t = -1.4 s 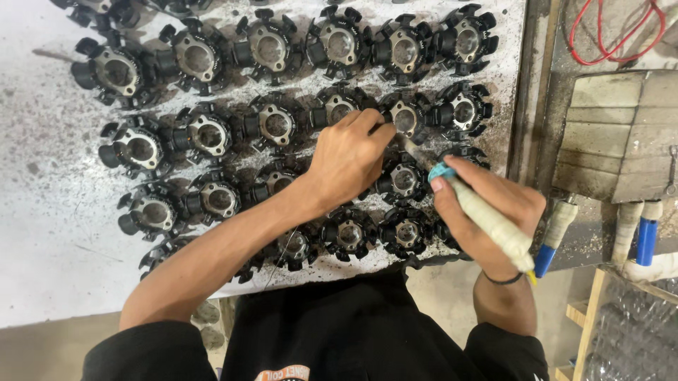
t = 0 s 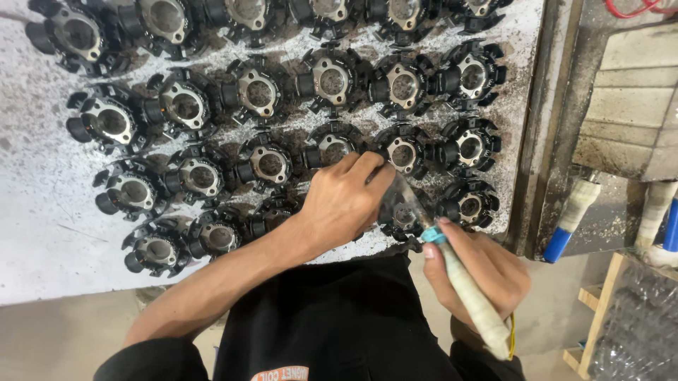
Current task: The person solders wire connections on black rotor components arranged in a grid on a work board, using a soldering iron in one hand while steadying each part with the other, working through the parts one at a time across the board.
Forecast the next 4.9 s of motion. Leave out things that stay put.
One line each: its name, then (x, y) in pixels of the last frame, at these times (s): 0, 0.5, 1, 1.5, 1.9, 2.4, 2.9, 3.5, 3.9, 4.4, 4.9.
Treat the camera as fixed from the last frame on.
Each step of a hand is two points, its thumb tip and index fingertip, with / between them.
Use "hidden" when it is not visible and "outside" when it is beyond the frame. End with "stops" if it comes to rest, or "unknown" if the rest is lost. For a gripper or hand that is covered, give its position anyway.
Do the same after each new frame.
cream taped soldering iron with teal collar: (453, 265) (478, 281) (458, 300) (451, 315) (446, 315) (421, 295) (405, 299) (388, 308) (386, 306) (431, 235) (399, 234)
left hand: (366, 201)/(381, 174) (332, 221)/(356, 208) (356, 236)/(373, 219) (362, 242)/(380, 223) (371, 240)/(390, 224) (287, 241)/(310, 219) (304, 241)/(313, 219) (307, 240)/(317, 222) (310, 240)/(323, 218) (281, 187)/(294, 154) (313, 190)/(320, 169)
right hand: (432, 243)/(447, 220) (474, 278)/(476, 251) (451, 292)/(455, 269) (438, 297)/(450, 279) (436, 296)/(448, 278) (411, 290)/(418, 267) (396, 290)/(406, 266) (372, 293)/(383, 272) (371, 285)/(381, 267) (421, 232)/(427, 204) (382, 223)/(392, 198)

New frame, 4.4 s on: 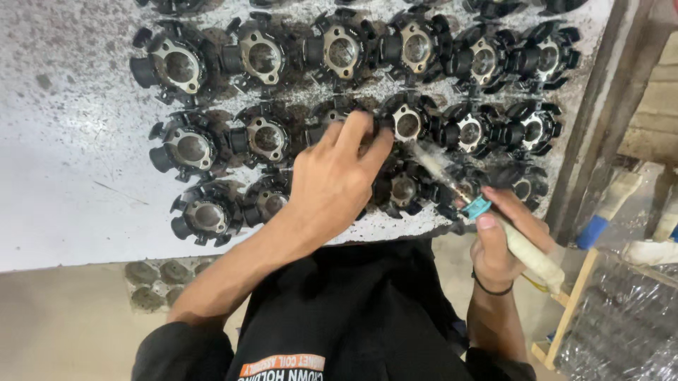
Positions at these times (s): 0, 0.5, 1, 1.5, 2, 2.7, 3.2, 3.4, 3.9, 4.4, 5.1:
cream taped soldering iron with teal collar: (495, 222) (481, 215) (534, 179) (512, 131) (526, 105) (554, 71) (544, 35) (546, 26) outside outside outside
thin solder wire: hidden hidden hidden hidden (253, 245) (271, 202) (283, 173) (287, 171) (294, 168) (269, 117) (290, 130)
left hand: (363, 160)/(388, 125) (377, 170)/(389, 148) (364, 143)/(396, 116) (379, 87)/(388, 75) (391, 79)/(398, 67) outside (391, 2)/outside (397, 1)/outside outside outside outside
right hand: (487, 219)/(490, 192) (462, 204)/(475, 180) (535, 171)/(533, 146) (505, 123)/(513, 101) (502, 93)/(505, 73) (564, 64)/(553, 37) (540, 32)/(541, 4) (534, 20)/outside outside outside outside

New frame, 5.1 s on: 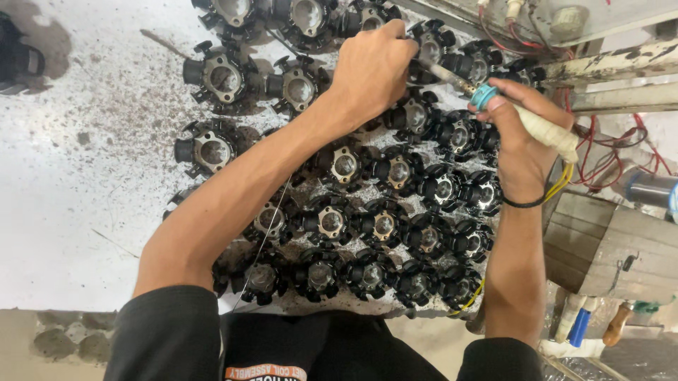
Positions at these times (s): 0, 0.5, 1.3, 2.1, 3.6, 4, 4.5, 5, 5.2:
cream taped soldering iron with teal collar: (503, 108) (510, 93) (565, 355) (548, 313) stops
blue-handled soldering iron: (527, 305) (527, 305) (527, 305) (498, 306) (387, 367) (393, 373) (416, 321) (401, 327) (438, 293)
thin solder wire: (280, 205) (285, 203) hidden (399, 337) (205, 306) (211, 296) (218, 283) (227, 282) hidden
left hand: (397, 63)/(401, 58) (409, 62)/(412, 57) (368, 265)/(388, 261) (393, 337)/(401, 334) (287, 302)/(300, 282) (288, 305)/(302, 280) (304, 251)/(310, 228) (315, 254)/(320, 237) (282, 256)/(284, 232)
right hand: (494, 98)/(492, 80) (503, 76)/(495, 69) (566, 341)/(575, 330) (495, 317)/(508, 327) (375, 367)/(385, 340) (376, 377)/(384, 348) (407, 322)/(419, 294) (380, 322)/(393, 299) (426, 296)/(432, 269)

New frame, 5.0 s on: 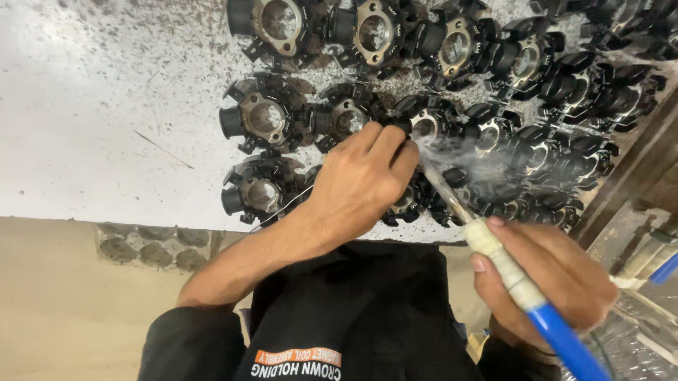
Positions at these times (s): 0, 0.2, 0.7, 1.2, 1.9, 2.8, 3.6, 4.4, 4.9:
blue-handled soldering iron: (500, 262) (558, 227) (531, 186) (546, 181) (554, 175) (602, 79) outside outside outside
thin solder wire: (290, 203) hidden hidden hidden hidden (284, 149) hidden (272, 86) (263, 91)
left hand: (392, 175)/(401, 154) (391, 170)/(402, 132) (408, 80)/(410, 65) (418, 73)/(418, 58) (421, 84)/(420, 70) outside unknown
right hand: (476, 256)/(500, 231) (549, 229)/(559, 197) (524, 190)/(545, 162) (541, 186)/(570, 163) (536, 168)/(562, 142) (591, 79)/(630, 47) outside outside outside

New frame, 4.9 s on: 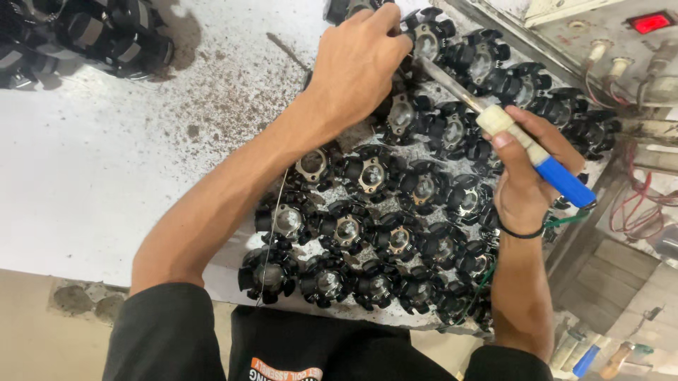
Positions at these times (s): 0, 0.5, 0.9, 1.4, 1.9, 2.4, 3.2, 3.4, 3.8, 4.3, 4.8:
blue-handled soldering iron: (509, 134) (536, 94) (480, 195) (487, 191) (483, 195) (501, 212) (453, 259) (453, 262) (460, 248) (488, 195) (491, 193)
thin solder wire: (281, 196) (295, 193) (273, 226) (279, 226) (280, 231) (266, 256) (262, 302) (263, 302) (257, 304) (275, 236) (281, 234)
left hand: (387, 56)/(396, 50) (397, 43)/(398, 42) (356, 124)/(374, 112) (367, 116)/(378, 108) (369, 120)/(381, 112) (340, 147)/(358, 143) (345, 188)/(351, 177) (347, 183)/(353, 172) (350, 183)/(362, 171) (381, 114)/(386, 106) (383, 121)/(386, 113)
right hand: (501, 135)/(517, 110) (515, 94)/(530, 78) (477, 196)/(489, 176) (480, 188)/(487, 173) (473, 186)/(486, 167) (497, 213)/(498, 189) (445, 260)/(461, 240) (444, 260)/(460, 242) (451, 246)/(463, 226) (482, 198)/(493, 178) (486, 194)/(497, 172)

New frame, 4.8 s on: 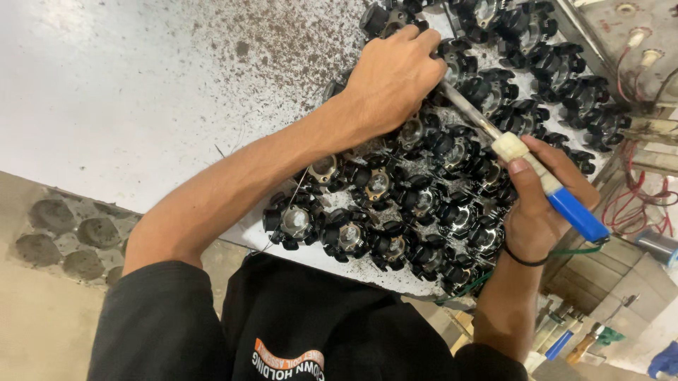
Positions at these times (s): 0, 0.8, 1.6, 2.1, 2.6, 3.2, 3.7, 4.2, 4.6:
blue-handled soldering iron: (523, 162) (527, 150) (535, 186) (509, 178) (507, 172) (501, 227) (428, 277) (426, 279) (436, 277)
thin solder wire: (297, 190) (301, 178) (296, 171) (291, 175) (293, 174) (293, 168) (261, 249) hidden hidden
left hand: (418, 86)/(423, 77) (413, 78)/(437, 51) (423, 57)/(454, 37) (429, 68)/(457, 48) (430, 69)/(455, 52) (413, 59)/(445, 39) (336, 182)/(356, 173) (346, 198)/(357, 185) (341, 207)/(359, 185)
right hand: (520, 162)/(532, 143) (523, 150)/(528, 134) (531, 184)/(545, 164) (502, 178)/(520, 159) (498, 171)/(516, 150) (497, 229)/(518, 211) (421, 276)/(435, 253) (419, 276)/(434, 255) (428, 278)/(447, 257)

